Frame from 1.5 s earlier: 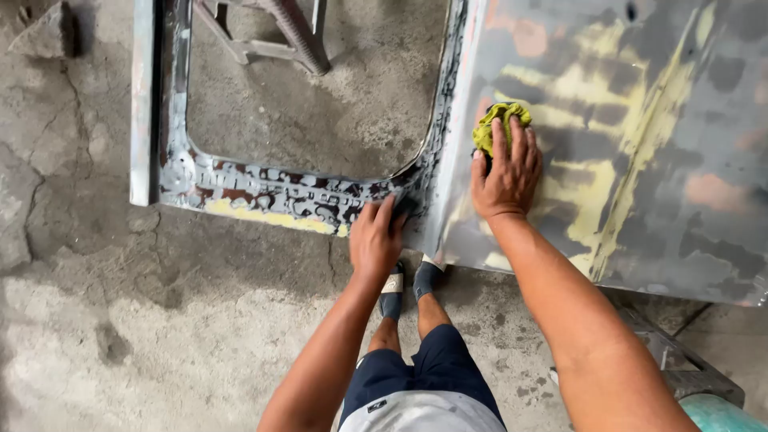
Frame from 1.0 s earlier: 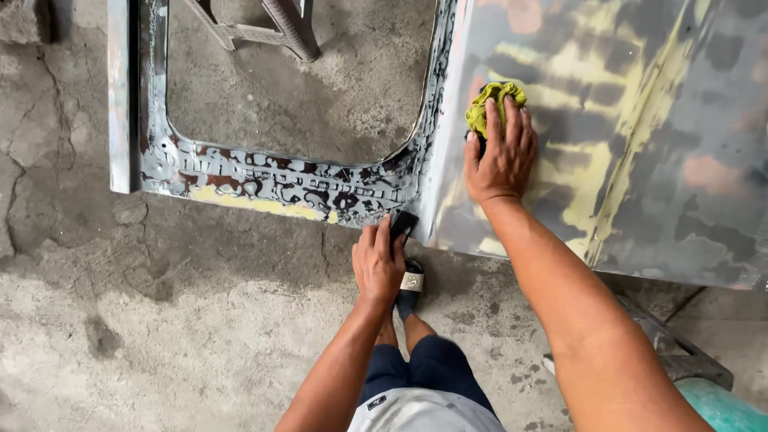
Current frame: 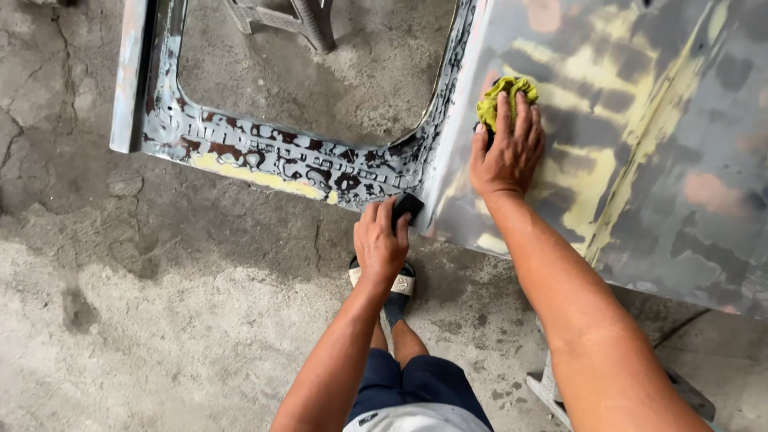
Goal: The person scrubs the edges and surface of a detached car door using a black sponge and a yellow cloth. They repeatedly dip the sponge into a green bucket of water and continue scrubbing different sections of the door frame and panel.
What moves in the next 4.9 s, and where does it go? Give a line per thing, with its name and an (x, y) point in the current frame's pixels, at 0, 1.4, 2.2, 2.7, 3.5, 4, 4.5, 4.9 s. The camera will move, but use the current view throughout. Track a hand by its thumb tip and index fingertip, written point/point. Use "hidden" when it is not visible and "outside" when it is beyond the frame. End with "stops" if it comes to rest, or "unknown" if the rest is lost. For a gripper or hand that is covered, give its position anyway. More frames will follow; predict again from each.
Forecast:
black sanding sponge: (407, 209) (312, 208) (315, 173) (325, 183) (331, 182) (375, 194) (390, 214) (390, 220)
yellow and dark gray cloth: (505, 102) (383, 171) (449, 159) (470, 158) (444, 163) (458, 161) stops
left hand: (405, 215)/(393, 197) (314, 204)/(304, 205) (304, 186)/(300, 166) (330, 199)/(341, 183) (326, 196)/(337, 175) (377, 217)/(393, 194) (381, 240)/(401, 215) (382, 242)/(403, 220)
right hand: (481, 130)/(504, 93) (372, 189)/(377, 166) (446, 170)/(454, 155) (438, 184)/(468, 152) (425, 192)/(439, 158) (449, 179)/(471, 150) (429, 190)/(453, 150) (434, 186)/(455, 149)

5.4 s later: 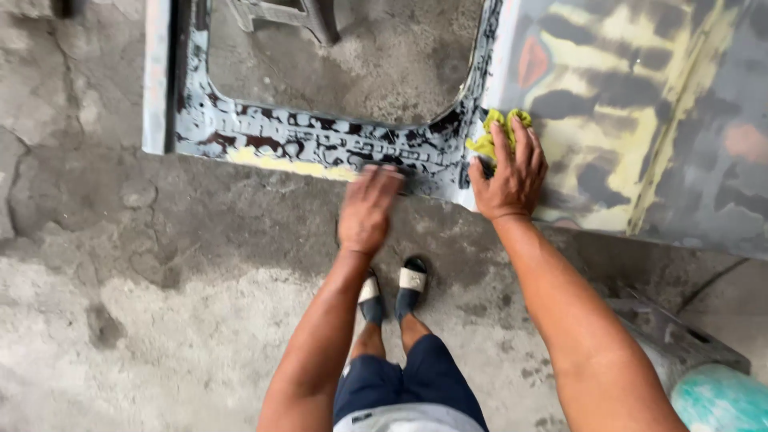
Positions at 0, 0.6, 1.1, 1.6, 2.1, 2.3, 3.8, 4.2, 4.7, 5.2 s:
black sanding sponge: (384, 178) (315, 171) (346, 178) (382, 179) (408, 200) (374, 185) (364, 182) (401, 191) (383, 185) (417, 201)
yellow and dark gray cloth: (499, 134) (486, 133) (494, 149) (495, 148) (494, 149) (493, 148) (492, 154) (500, 151) (495, 150) (492, 149)
left hand: (380, 204)/(397, 175) (324, 187)/(330, 164) (354, 198)/(359, 170) (375, 209)/(392, 175) (403, 225)/(421, 198) (361, 203)/(384, 180) (367, 205)/(374, 175) (402, 213)/(417, 190) (392, 204)/(391, 179) (417, 221)/(429, 195)

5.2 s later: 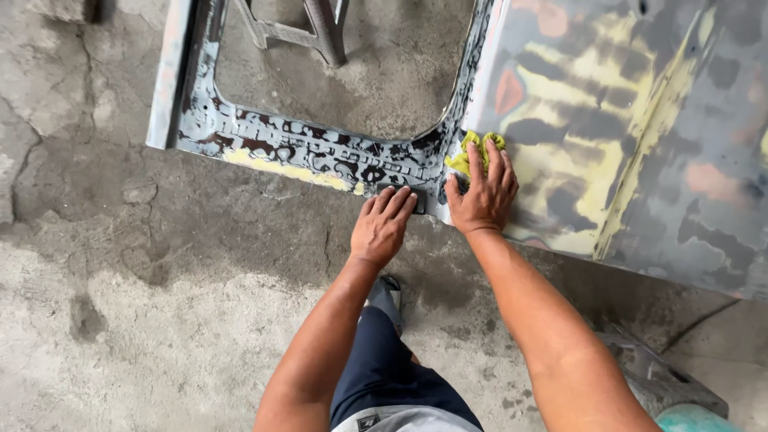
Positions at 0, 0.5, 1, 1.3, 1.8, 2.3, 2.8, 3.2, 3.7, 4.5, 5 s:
black sanding sponge: (401, 199) (398, 195) (353, 179) (398, 200) (381, 193) (416, 198) (421, 205) (419, 208) (407, 197) (380, 197) (400, 189)
left hand: (400, 218)/(413, 194) (395, 216)/(410, 195) (361, 202)/(374, 178) (390, 222)/(408, 198) (385, 211)/(397, 189) (415, 200)/(404, 179) (420, 205)/(413, 185) (420, 209)/(413, 190) (406, 200)/(399, 180) (379, 205)/(370, 182) (405, 203)/(415, 192)

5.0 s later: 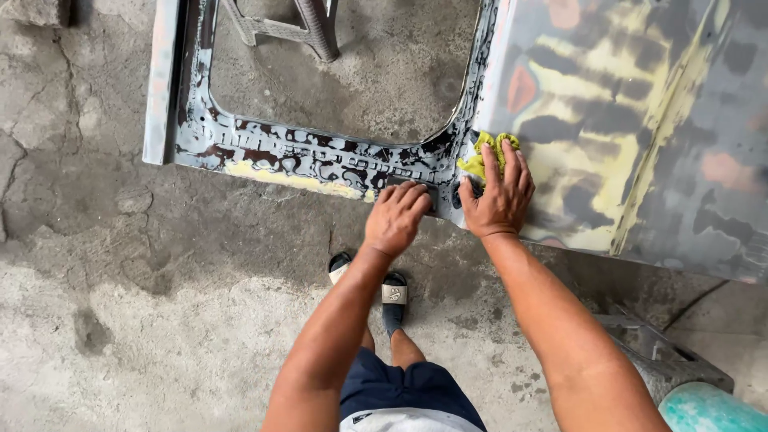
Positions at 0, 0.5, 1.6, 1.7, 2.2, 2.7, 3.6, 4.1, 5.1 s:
black sanding sponge: (410, 193) (386, 187) (373, 190) (408, 200) (296, 175) (290, 164) (448, 232) (668, 378) outside
yellow and dark gray cloth: (487, 156) (489, 155) (487, 159) (490, 157) (405, 151) (390, 171) (485, 237) (745, 418) outside
left hand: (416, 207)/(426, 195) (384, 197)/(399, 181) (373, 199)/(383, 184) (401, 215)/(416, 200) (297, 185)/(297, 170) (287, 175)/(285, 155) (469, 232)/(476, 229) (668, 388)/(669, 383) outside
right hand: (465, 181)/(485, 145) (466, 179)/(487, 143) (467, 180)/(487, 144) (471, 178)/(490, 146) (391, 167)/(397, 148) (398, 186)/(390, 174) (472, 248)/(490, 230) (766, 431)/(742, 413) outside

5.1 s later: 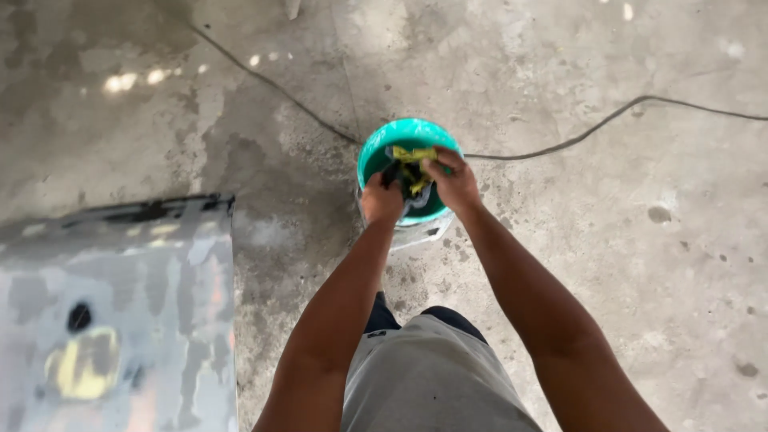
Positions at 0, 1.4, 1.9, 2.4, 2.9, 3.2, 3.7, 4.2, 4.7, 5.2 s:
black sanding sponge: (394, 178) (420, 156) (422, 154) (414, 168) (422, 159) (424, 168) (424, 170) (418, 169) (439, 166) (439, 153)
yellow and dark gray cloth: (414, 168) hidden hidden hidden hidden hidden hidden hidden (419, 158) (422, 146)
left hand: (394, 183)/(387, 176) (410, 157)/(410, 154) (414, 154)/(402, 126) (401, 173)/(396, 142) (411, 158)/(404, 133) (415, 171)/(406, 154) (404, 177)/(404, 179) (413, 195)/(408, 188) (418, 162)/(413, 157) (434, 133)/(421, 143)
right hand: (427, 163)/(431, 156) (427, 150)/(422, 152) (426, 152)/(421, 152) (417, 166)/(412, 164) (425, 160)/(420, 153) (428, 165)/(427, 149) (432, 179)/(428, 166) (429, 183)/(423, 165) (437, 168)/(439, 165) (433, 162)/(432, 157)

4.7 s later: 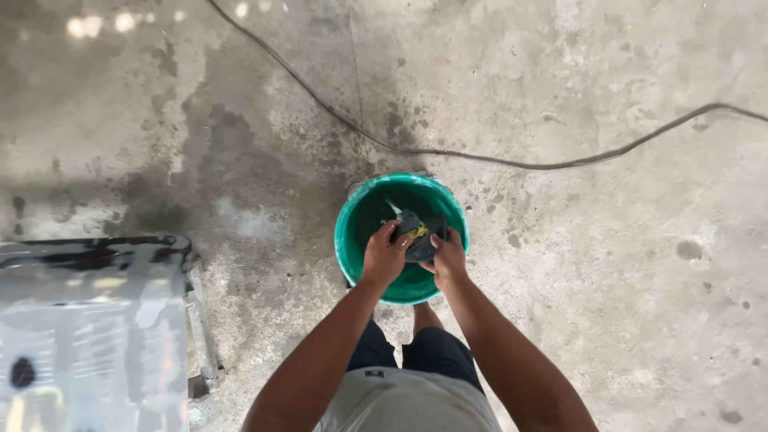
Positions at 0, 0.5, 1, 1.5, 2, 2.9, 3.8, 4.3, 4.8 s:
black sanding sponge: (437, 232) (436, 234) (435, 237) (420, 251) (419, 244) (431, 233) (439, 213) (343, 262) outside
yellow and dark gray cloth: (412, 230) (415, 224) (412, 235) (390, 222) (395, 221) (407, 220) (415, 219) (322, 289) outside
left hand: (409, 238)/(405, 226) (432, 216)/(416, 215) (410, 210)/(402, 210) (401, 228)/(380, 214) (406, 227)/(401, 220) (421, 222)/(402, 211) (422, 214)/(405, 215) (326, 288)/(313, 284) outside
right hand: (434, 235)/(438, 228) (426, 246)/(426, 237) (432, 249)/(434, 239) (432, 263)/(427, 246) (429, 259)/(423, 238) (424, 243)/(425, 233) (432, 224)/(430, 211) (341, 276)/(335, 263) outside

